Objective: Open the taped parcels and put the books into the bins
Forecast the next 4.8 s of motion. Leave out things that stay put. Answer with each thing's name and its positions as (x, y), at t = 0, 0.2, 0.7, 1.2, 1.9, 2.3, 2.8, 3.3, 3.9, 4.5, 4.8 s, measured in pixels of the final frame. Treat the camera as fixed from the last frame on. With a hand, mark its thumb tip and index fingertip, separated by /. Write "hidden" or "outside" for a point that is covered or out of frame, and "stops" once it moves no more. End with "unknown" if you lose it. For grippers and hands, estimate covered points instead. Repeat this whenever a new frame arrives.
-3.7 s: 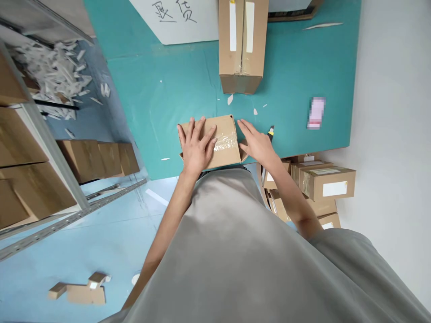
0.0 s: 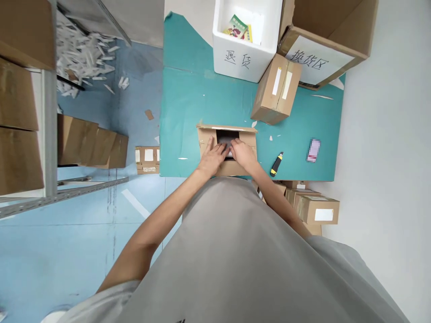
paperback book with fantasy cover: hidden hidden hidden hidden (237, 155) (239, 153) (223, 137) (229, 86) (261, 82) (251, 113) (247, 99)
white foam wrapping sheet: (228, 147) (228, 147) (231, 145) (229, 147) (243, 141) (246, 128) (240, 139) (230, 155) stops
left hand: (220, 162)/(232, 148) (215, 161)/(221, 147) (215, 156)/(219, 140) (217, 156)/(224, 151) (221, 157)/(224, 147) (218, 153)/(226, 150) (190, 144)/(188, 130) (204, 104)/(200, 98) (246, 139)/(246, 118) (228, 117)/(232, 111) (234, 116)/(232, 105)
right hand: (231, 146)/(230, 146) (245, 147)/(244, 144) (243, 154)/(240, 141) (238, 156)/(234, 153) (258, 139)/(251, 131) (269, 127)/(264, 116) (248, 143)/(246, 134) (262, 128)/(258, 109) (234, 116)/(249, 96) (277, 118)/(269, 106) (262, 117)/(269, 96)

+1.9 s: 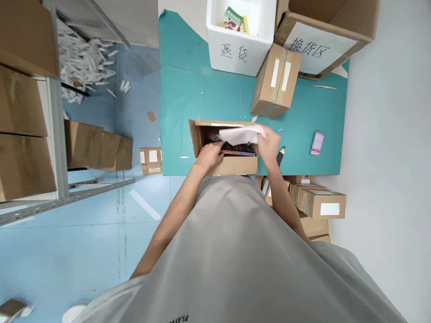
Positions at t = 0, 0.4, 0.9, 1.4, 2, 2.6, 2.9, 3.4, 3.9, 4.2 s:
paperback book with fantasy cover: (237, 151) (239, 148) (220, 133) (222, 81) (253, 75) (245, 105) (241, 92) (256, 105) (255, 108) (254, 119)
white foam wrapping sheet: (241, 135) (243, 120) (235, 131) (224, 147) stops
left hand: (221, 153)/(224, 143) (217, 149)/(226, 147) (184, 138)/(183, 125) (196, 95)/(193, 91) (242, 130)/(240, 109) (220, 108)/(226, 103) (228, 107)/(227, 96) (241, 106)/(233, 86) (243, 101)/(235, 95) (243, 98)/(235, 103)
right hand: (257, 133)/(250, 125) (268, 119)/(262, 109) (246, 137)/(245, 128) (259, 119)/(254, 100) (226, 106)/(243, 86) (272, 106)/(265, 95) (256, 106)/(264, 86) (279, 105)/(269, 99) (275, 113)/(273, 104) (282, 112)/(285, 96)

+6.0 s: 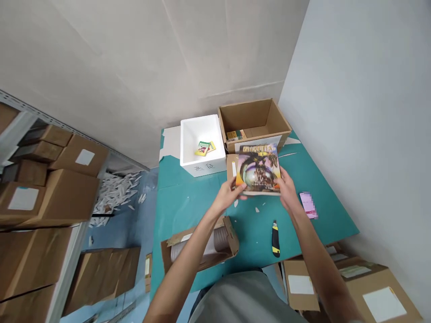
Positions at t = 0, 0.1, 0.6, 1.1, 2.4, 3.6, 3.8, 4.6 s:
taped cardboard book carton: (202, 247) (202, 247) (202, 247) (205, 246) (184, 262) (184, 262) (200, 251) (204, 248)
paperback book with fantasy cover: (258, 169) (255, 147) (239, 130) (239, 130) hidden hidden hidden hidden
white foam wrapping sheet: (212, 242) (212, 242) (212, 242) (212, 242) (182, 229) (118, 248) (121, 253) (137, 277)
left hand: (250, 182)/(247, 177) (248, 159)/(243, 155) (221, 138)/(216, 132) (199, 254)/(192, 237) (174, 235)/(172, 221) (114, 260)/(106, 258) unknown
right hand: (273, 176)/(273, 163) (268, 154)/(267, 147) (251, 128)/(254, 127) (237, 223)/(237, 218) (170, 245)/(178, 214) (189, 227)/(191, 219) (215, 226)/(223, 216) (233, 237)/(236, 233)

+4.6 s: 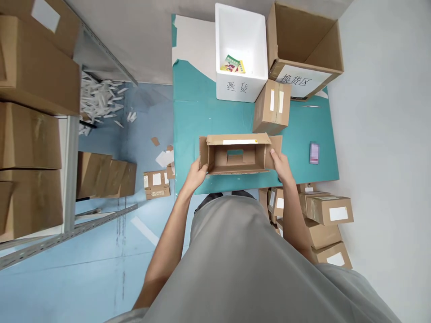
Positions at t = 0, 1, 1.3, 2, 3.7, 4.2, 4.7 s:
taped cardboard book carton: (239, 154) (235, 152) (240, 141) (236, 137) (232, 133) (226, 140) (229, 157)
left hand: (207, 164)/(210, 157) (225, 176)/(217, 168) (213, 147)/(211, 142) (215, 155)/(210, 148) unknown
right hand: (271, 149)/(265, 151) (257, 170)/(255, 157) (273, 140)/(264, 141) (260, 148)/(255, 146) (243, 151)/(247, 144) (251, 164)/(245, 158) unknown

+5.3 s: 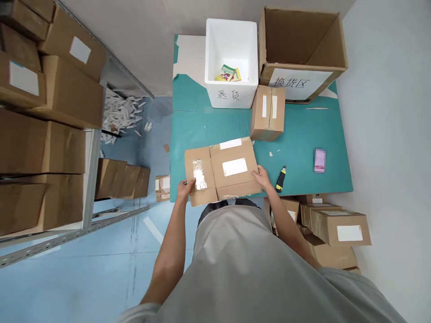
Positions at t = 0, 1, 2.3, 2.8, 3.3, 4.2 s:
taped cardboard book carton: (224, 170) (241, 212) (235, 276) stops
left hand: (197, 178)/(192, 180) (242, 227)/(244, 220) (221, 290)/(224, 283) (242, 286)/(248, 276) (259, 249)/(266, 241) (327, 222)/(323, 207)
right hand: (250, 170)/(252, 168) (231, 320)/(227, 306) (204, 318)/(202, 314) (237, 310)/(238, 307) (277, 284)/(277, 277) (331, 233)/(323, 228)

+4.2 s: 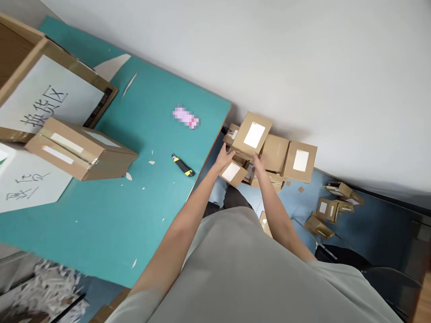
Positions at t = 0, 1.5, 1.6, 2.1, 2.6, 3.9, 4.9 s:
sealed parcel with two white labels: (252, 135) (140, 189) (145, 191) (146, 186) stops
small sealed parcel with white label: (232, 171) (232, 171) (232, 171) (232, 170) (234, 173) (119, 226) (122, 216)
left hand: (237, 151)/(229, 142) (157, 204)/(153, 197) (171, 198)/(167, 189) (221, 177)/(219, 171) (224, 175)/(221, 168) (143, 233)/(144, 233) (238, 148)/(236, 147)
right hand: (251, 151)/(249, 151) (176, 185)/(178, 183) (195, 179)/(196, 178) (240, 177)/(242, 178) (240, 182)/(241, 181) (99, 218)/(94, 210) (247, 151)/(247, 153)

